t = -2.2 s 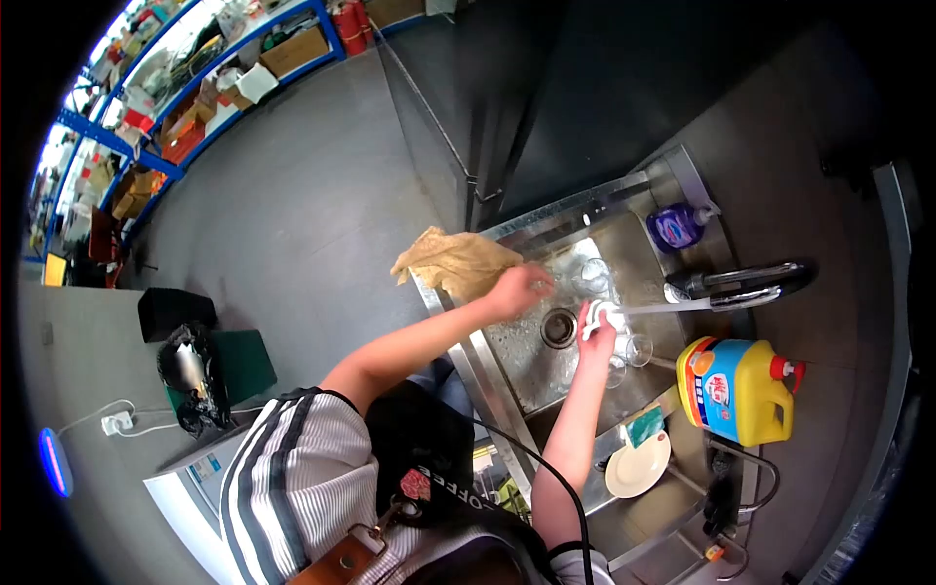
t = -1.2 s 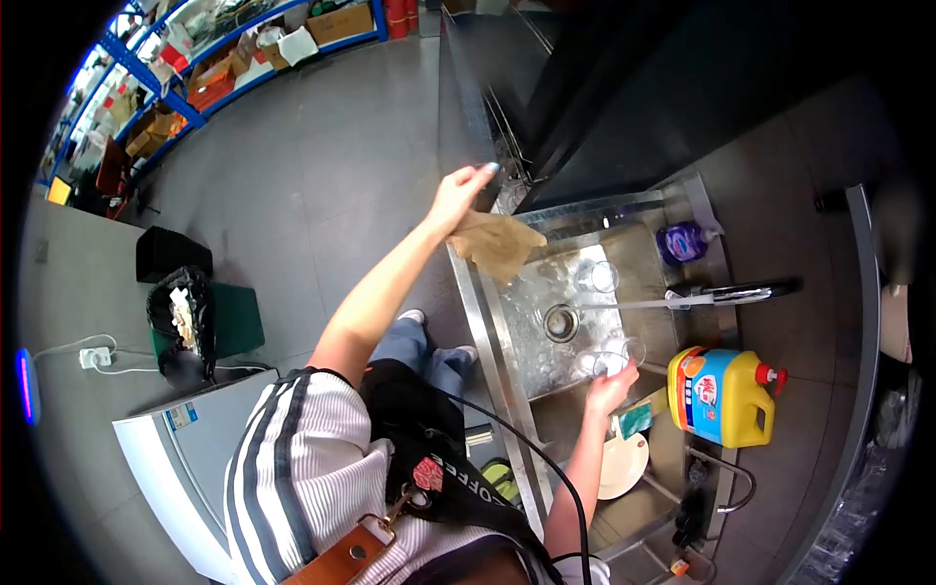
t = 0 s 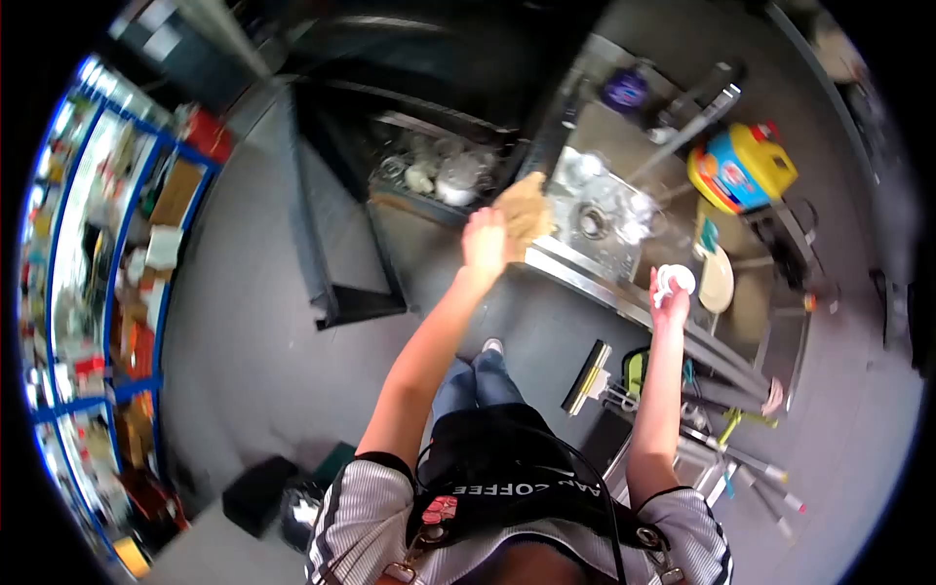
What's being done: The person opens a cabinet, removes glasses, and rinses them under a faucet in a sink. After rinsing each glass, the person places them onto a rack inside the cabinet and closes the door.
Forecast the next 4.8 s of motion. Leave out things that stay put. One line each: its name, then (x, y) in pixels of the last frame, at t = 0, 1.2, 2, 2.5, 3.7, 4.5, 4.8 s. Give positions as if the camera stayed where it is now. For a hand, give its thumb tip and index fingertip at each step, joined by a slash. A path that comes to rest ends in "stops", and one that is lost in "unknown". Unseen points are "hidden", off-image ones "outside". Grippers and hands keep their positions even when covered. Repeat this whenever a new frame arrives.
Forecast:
brown cleaning cloth: (524, 214) hidden (713, 346) stops
small white ceramic cup with handle: (671, 284) (748, 346) (429, 179) (474, 133) (492, 123) (486, 123) (476, 125)
small round white ceramic dish: (680, 279) (755, 344) (394, 222) (409, 176) hidden hidden hidden
left hand: (498, 232)/(494, 216) (734, 328)/(726, 327) (387, 223)/(388, 221) (407, 184)/(395, 176) (413, 161)/(410, 161) (421, 178)/(420, 176) (418, 177)/(417, 174)
right hand: (672, 276)/(668, 270) (751, 343)/(747, 331) (424, 174)/(421, 171) (471, 130)/(466, 131) (502, 118)/(506, 123) (483, 120)/(494, 122) (471, 126)/(483, 125)

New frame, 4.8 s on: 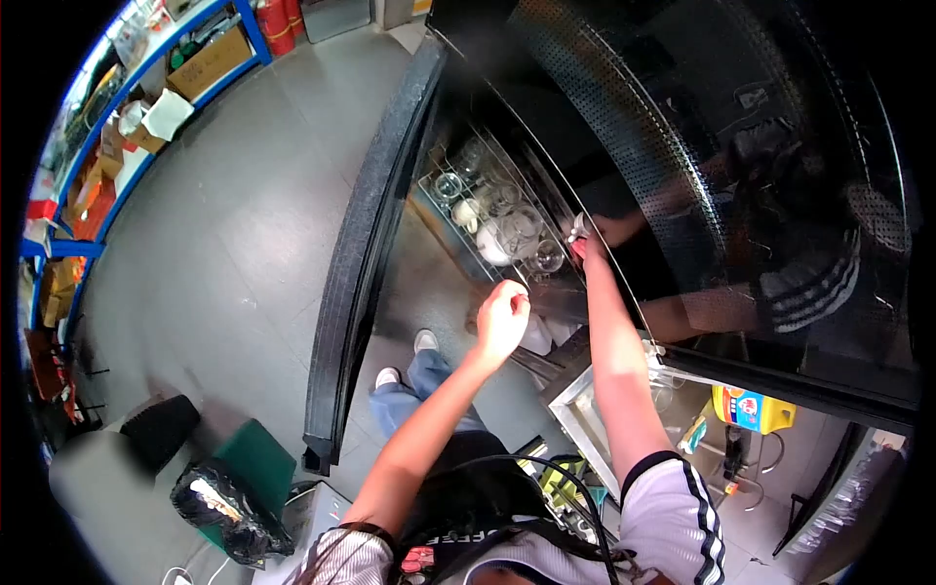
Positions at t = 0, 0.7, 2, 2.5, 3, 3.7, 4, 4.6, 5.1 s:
tall clear drinking glass: hidden (643, 326) (643, 326) (638, 334) (661, 392) (690, 385) (678, 383) (699, 376) (708, 397)
lower black glass cabinet door: (363, 256) (374, 232) (622, 289) hidden hidden hidden hidden hidden hidden
left hand: (524, 297)/(524, 293) (306, 391)/(331, 373) (616, 313)/(612, 313) (603, 392)/(598, 397) (654, 410)/(667, 377) (693, 377)/(683, 366) (681, 372)/(670, 369) (693, 361)/(686, 362) (706, 373)/(698, 372)
right hand: (577, 228)/(587, 231) (630, 460)/(630, 456) (670, 407)/(666, 401) (638, 345)/(633, 342) (652, 399)/(649, 402) (705, 383)/(697, 378) (698, 380)/(690, 375) (688, 383)/(711, 373) (696, 400)/(713, 391)

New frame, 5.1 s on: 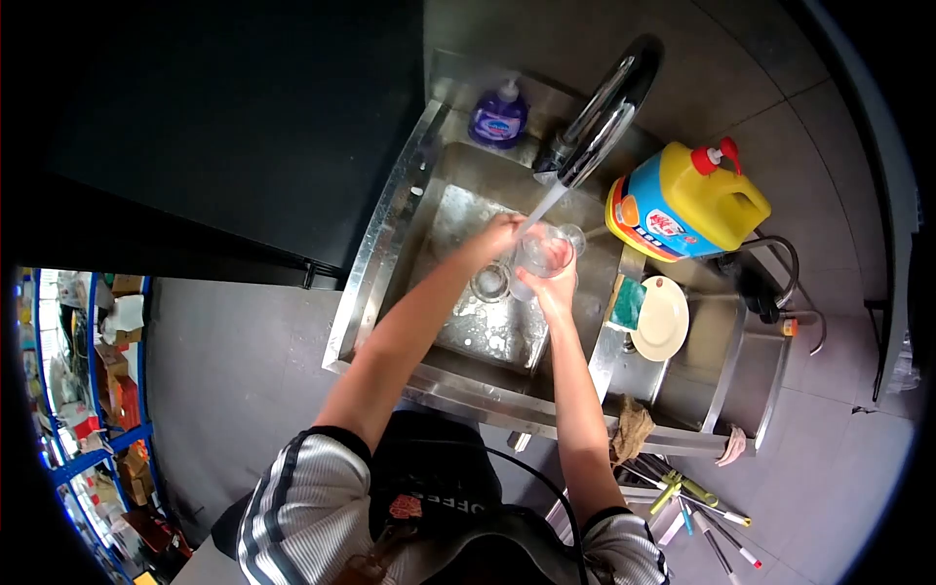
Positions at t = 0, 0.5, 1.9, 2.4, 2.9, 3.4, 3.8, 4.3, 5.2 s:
tall clear drinking glass: (540, 256) (504, 240) (499, 238) (520, 239) (493, 276) (511, 245) (550, 257) (504, 241) (507, 249)
left hand: (535, 225)/(539, 229) (476, 217)/(496, 217) (471, 232)/(493, 225) (489, 236)/(492, 244) (519, 272)/(505, 273) (495, 228)/(493, 223) (532, 235)/(532, 240) (468, 241)/(473, 252) (494, 227)/(521, 234)
right hand: (518, 271)/(553, 242) (501, 267)/(530, 232) (499, 253)/(532, 226) (524, 231)/(549, 221) (530, 232)/(505, 236) (542, 225)/(517, 227) (578, 250)/(548, 246) (483, 251)/(514, 231) (487, 263)/(534, 227)

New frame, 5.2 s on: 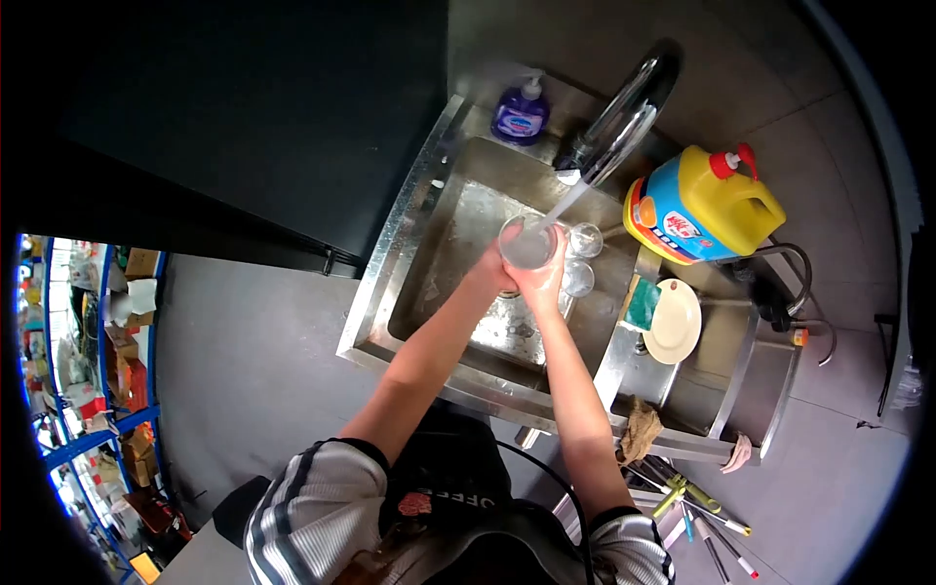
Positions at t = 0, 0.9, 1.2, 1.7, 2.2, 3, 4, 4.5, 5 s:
tall clear drinking glass: (526, 244) (527, 239) (529, 248) (528, 236) (563, 251) (513, 226) (520, 231) (515, 233) (548, 233)
left hand: (514, 222)/(540, 231) (499, 211)/(511, 216) (506, 221)/(512, 231) (514, 218)/(538, 225) (558, 226)/(547, 230) (514, 258)/(501, 236) (516, 240)/(497, 243) (505, 233)/(505, 223) (573, 238)/(563, 239)
right hand: (506, 257)/(553, 223) (501, 239)/(502, 238) (511, 242)/(510, 244) (509, 253)/(556, 208) (580, 243)/(593, 240) (533, 209)/(507, 214) (553, 219)/(531, 214) (510, 249)/(540, 220) (530, 252)/(569, 212)

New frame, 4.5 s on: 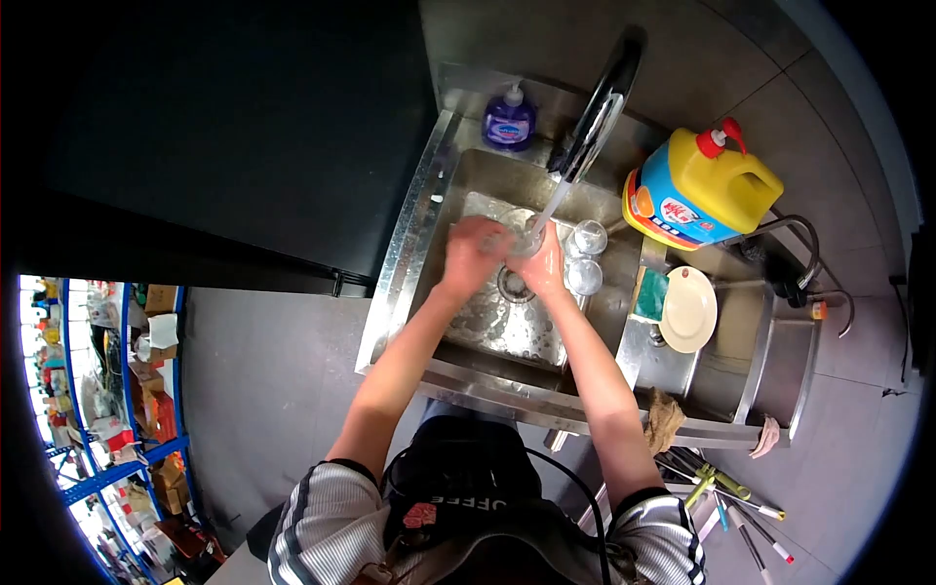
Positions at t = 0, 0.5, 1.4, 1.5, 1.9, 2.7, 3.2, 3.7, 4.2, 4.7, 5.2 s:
tall clear drinking glass: (513, 238) (548, 235) (513, 208) (517, 207) (526, 226) (539, 248) (532, 256) (524, 274) (533, 276) (522, 254) (521, 241)
upper black glass cabinet door: hidden hidden hidden hidden hidden hidden hidden (181, 201) (188, 206) (178, 194) (120, 338)
left hand: (502, 239)/(501, 229) (573, 237)/(564, 239) (534, 215)/(504, 193) (535, 215)/(494, 198) (536, 211)/(527, 197) (502, 242)/(512, 226) (513, 235)/(510, 239) (424, 314)/(419, 310) (281, 298)/(255, 296) (288, 304)/(263, 306) (252, 446)/(220, 438)
right hand: (511, 255)/(536, 222) (531, 255)/(564, 211) (558, 207)/(530, 193) (556, 198)/(527, 195) (553, 218)/(537, 211) (523, 258)/(560, 229) (518, 263)/(554, 241) (508, 265)/(542, 249) (515, 264)/(548, 243) (504, 256)/(539, 228) (499, 240)/(535, 216)

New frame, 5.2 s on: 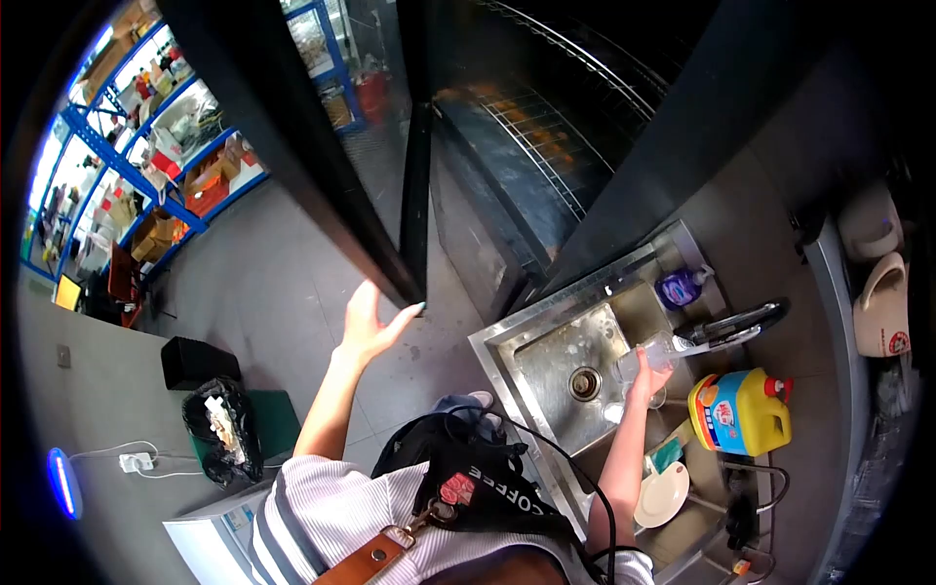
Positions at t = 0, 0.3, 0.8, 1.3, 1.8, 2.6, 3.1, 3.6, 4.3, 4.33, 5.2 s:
tall clear drinking glass: (648, 358) (652, 349) (649, 366) (639, 366) (642, 363) (644, 369) (639, 359) (648, 364) (630, 343) (628, 335) (636, 354)
upper black glass cabinet door: (333, 117) (271, 116) (293, 112) stops
left hand: (417, 310)/(393, 277) (337, 293)/(315, 273) (560, 350)/(564, 342) (633, 376)/(627, 375) (651, 363)/(643, 368) (665, 359)/(664, 350) (638, 364)/(643, 352) (656, 341)/(651, 342) (644, 353)/(638, 332) (642, 346)/(638, 330) (635, 353)/(640, 359)
right hand: (641, 347)/(663, 352) (645, 335)/(672, 345) (628, 363)/(659, 371) (629, 367)/(663, 364) (632, 356)/(659, 354) (659, 363)/(656, 367) (655, 355)/(659, 360) (670, 368)/(661, 358) (656, 359)/(642, 349) (653, 356)/(641, 349) (640, 378)/(635, 375)

